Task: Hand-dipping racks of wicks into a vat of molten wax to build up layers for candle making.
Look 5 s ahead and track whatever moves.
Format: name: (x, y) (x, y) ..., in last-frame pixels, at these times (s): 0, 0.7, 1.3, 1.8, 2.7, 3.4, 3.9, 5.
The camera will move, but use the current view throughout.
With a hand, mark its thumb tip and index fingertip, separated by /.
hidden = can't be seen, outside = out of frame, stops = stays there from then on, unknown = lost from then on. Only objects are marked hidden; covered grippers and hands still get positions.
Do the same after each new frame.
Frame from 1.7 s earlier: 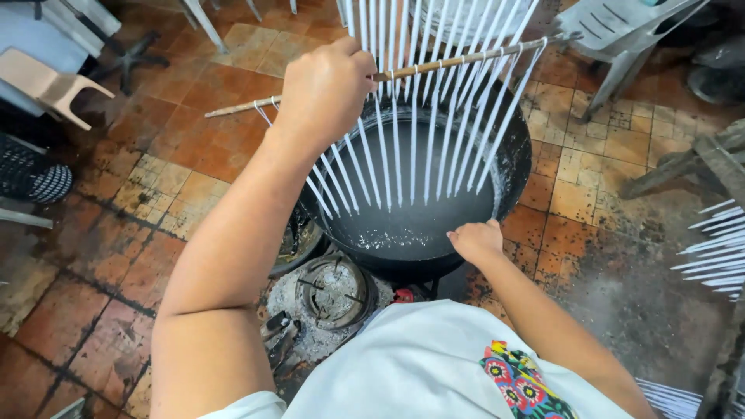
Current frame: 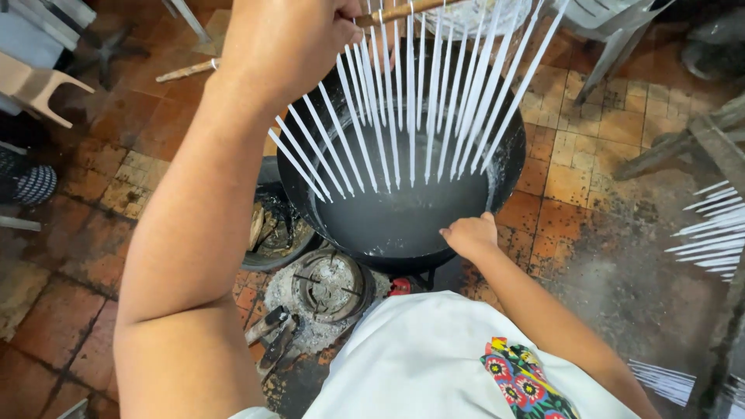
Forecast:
wooden rod with hanging white candles: (396, 76) (395, 166) (398, 178) (396, 178) (399, 134) (377, 87) (351, 80) (359, 90)
left hand: (355, 25)/(349, 32) (371, 160)/(370, 155) (386, 173)/(386, 171) (389, 170)/(386, 171) (375, 131)/(373, 126) (349, 38)/(351, 47) (279, 27)/(271, 34) (314, 52)/(335, 72)
right hand: (442, 227)/(461, 251) (442, 229)/(454, 242) (440, 232)/(445, 240) (440, 244)/(446, 247) (464, 146)/(464, 144) (441, 29)/(461, 28) outside outside

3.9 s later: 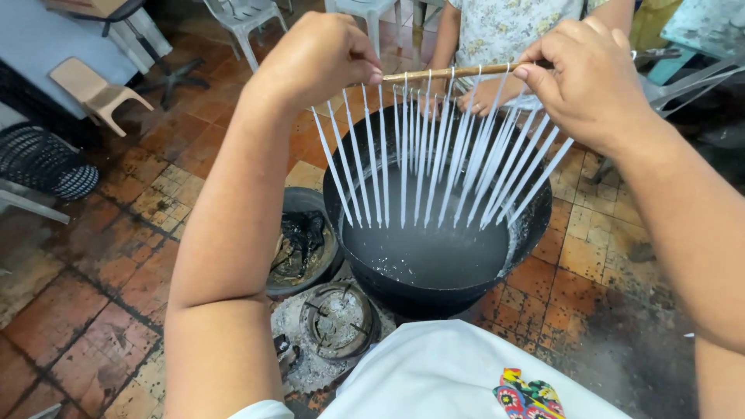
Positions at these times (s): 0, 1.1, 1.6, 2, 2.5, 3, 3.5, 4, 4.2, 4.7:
wooden rod with hanging white candles: (425, 116) (434, 123) (451, 126) (462, 117) (456, 117) (447, 136) (423, 220) (426, 222) (424, 226) (429, 200)
left hand: (380, 68)/(371, 73) (413, 87)/(428, 103) (406, 79)/(400, 85) (407, 71)/(397, 84) (411, 71)/(405, 81) (415, 104)/(407, 107) (408, 205)/(404, 203) (415, 216)/(410, 214) (415, 222)/(412, 221) (412, 191)/(408, 187)
right hand: (519, 68)/(524, 65) (534, 67)/(541, 64) unknown

